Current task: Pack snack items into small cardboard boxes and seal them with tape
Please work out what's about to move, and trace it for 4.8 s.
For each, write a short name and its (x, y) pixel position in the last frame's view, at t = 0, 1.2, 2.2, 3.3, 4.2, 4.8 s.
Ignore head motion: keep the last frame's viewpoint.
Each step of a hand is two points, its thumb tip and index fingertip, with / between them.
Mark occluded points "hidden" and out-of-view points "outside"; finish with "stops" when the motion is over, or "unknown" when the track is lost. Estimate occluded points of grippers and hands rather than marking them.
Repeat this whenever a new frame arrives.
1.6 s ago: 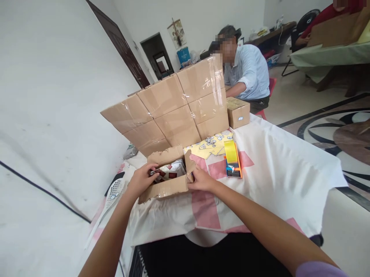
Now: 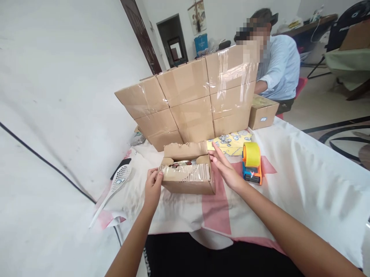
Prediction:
small cardboard box with torn flaps: (187, 171) (195, 172) (190, 173) stops
orange and blue tape dispenser with yellow roll: (251, 162) (251, 164) (239, 163) (229, 172) (233, 169) (237, 159)
left hand: (160, 172)/(164, 173) (193, 171)/(191, 163) (240, 184)/(231, 166) (239, 186)/(228, 168) (233, 181)/(232, 181) (237, 180)/(234, 175)
right hand: (213, 159)/(210, 145) (245, 145)/(245, 149) (245, 140)/(239, 145) (221, 159)/(232, 164) (225, 153)/(227, 159) (238, 145)/(245, 152)

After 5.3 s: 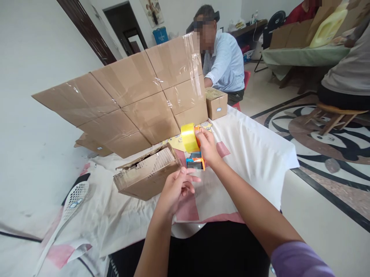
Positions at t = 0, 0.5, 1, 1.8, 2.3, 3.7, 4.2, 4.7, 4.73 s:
orange and blue tape dispenser with yellow roll: (193, 146) (192, 149) (193, 147) (192, 149) (188, 158) (189, 163) (194, 156) (197, 157) (198, 157)
left hand: (188, 165)/(196, 172) (190, 165)/(198, 170) (187, 163)/(194, 170) (191, 170)/(197, 178) (191, 174)/(194, 181) (193, 185)/(198, 193) (202, 175)/(207, 181) (205, 177)/(210, 184) (205, 178)/(210, 185)
right hand: (196, 130)/(202, 140) (197, 130)/(203, 142) (197, 129)/(206, 142) (194, 131)/(203, 142) (190, 142)/(194, 149) (178, 154)/(186, 152) (192, 141)/(197, 145) (197, 137)/(201, 142) (197, 138)/(202, 142)

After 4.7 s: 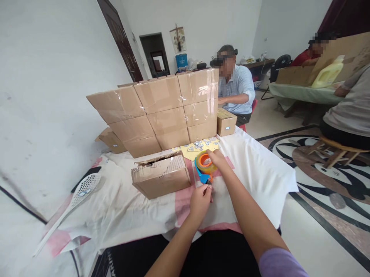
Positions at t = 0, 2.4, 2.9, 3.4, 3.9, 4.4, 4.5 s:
orange and blue tape dispenser with yellow roll: (204, 167) (208, 170) (206, 170) (204, 169) (199, 174) (226, 156) (213, 162)
strip of clear tape: hidden (207, 200) (207, 197) (205, 198) (198, 200) (149, 203) (146, 200)
left hand: (210, 186)/(214, 194) (209, 207)/(215, 213) (212, 205)/(217, 210) (206, 202)/(212, 211) (200, 200)/(201, 206) (142, 203)/(145, 206) (141, 195)/(146, 199)
right hand: (206, 150)/(209, 154) (212, 147)/(203, 153) (199, 158)/(200, 158) (197, 158)/(198, 159) (200, 147)/(193, 161) (229, 141)/(222, 147) (209, 150)/(208, 154)

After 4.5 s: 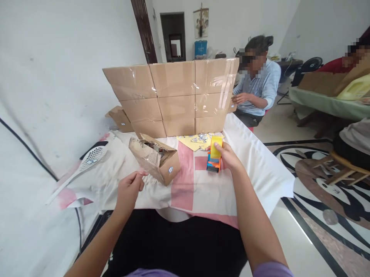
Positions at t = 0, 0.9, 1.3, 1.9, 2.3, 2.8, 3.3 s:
small cardboard box with torn flaps: (156, 158) (156, 158) (156, 158) (154, 151) stops
strip of clear tape: (147, 175) (171, 170) (165, 173) (160, 138) (169, 137) (169, 141) (168, 140)
left hand: (143, 170)/(147, 175) (169, 171)/(173, 177) (162, 174)/(167, 175) (162, 141)/(164, 132) (166, 144)/(168, 143) (170, 157)/(169, 139) (170, 157)/(167, 138)
right hand: (214, 141)/(212, 145) (173, 167)/(172, 165) (165, 173)/(160, 177) (163, 132)/(166, 139) (173, 133)/(177, 138) (170, 138)/(175, 142) (167, 136)/(175, 141)

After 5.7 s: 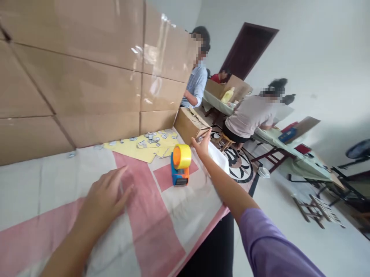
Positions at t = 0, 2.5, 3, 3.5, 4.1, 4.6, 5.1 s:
small cardboard box with torn flaps: (192, 126) (182, 110) stops
small cardboard box with notched side flaps: (42, 199) (42, 199) (42, 199) (42, 199) (42, 199) (42, 199) (65, 185)

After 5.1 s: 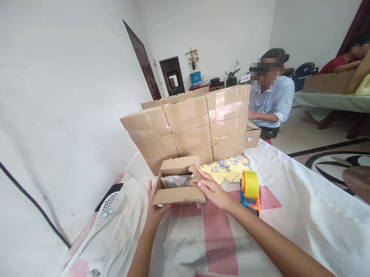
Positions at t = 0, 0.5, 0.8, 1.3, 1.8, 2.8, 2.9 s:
small cardboard box with notched side flaps: (179, 185) (185, 192) (184, 192) (186, 188) (186, 190) stops
right hand: (199, 183)/(192, 181) (207, 185)/(199, 182) (207, 182)/(199, 189) (203, 183)/(206, 161) (204, 180)/(199, 176) (203, 178)/(200, 181) (203, 178)/(200, 181)

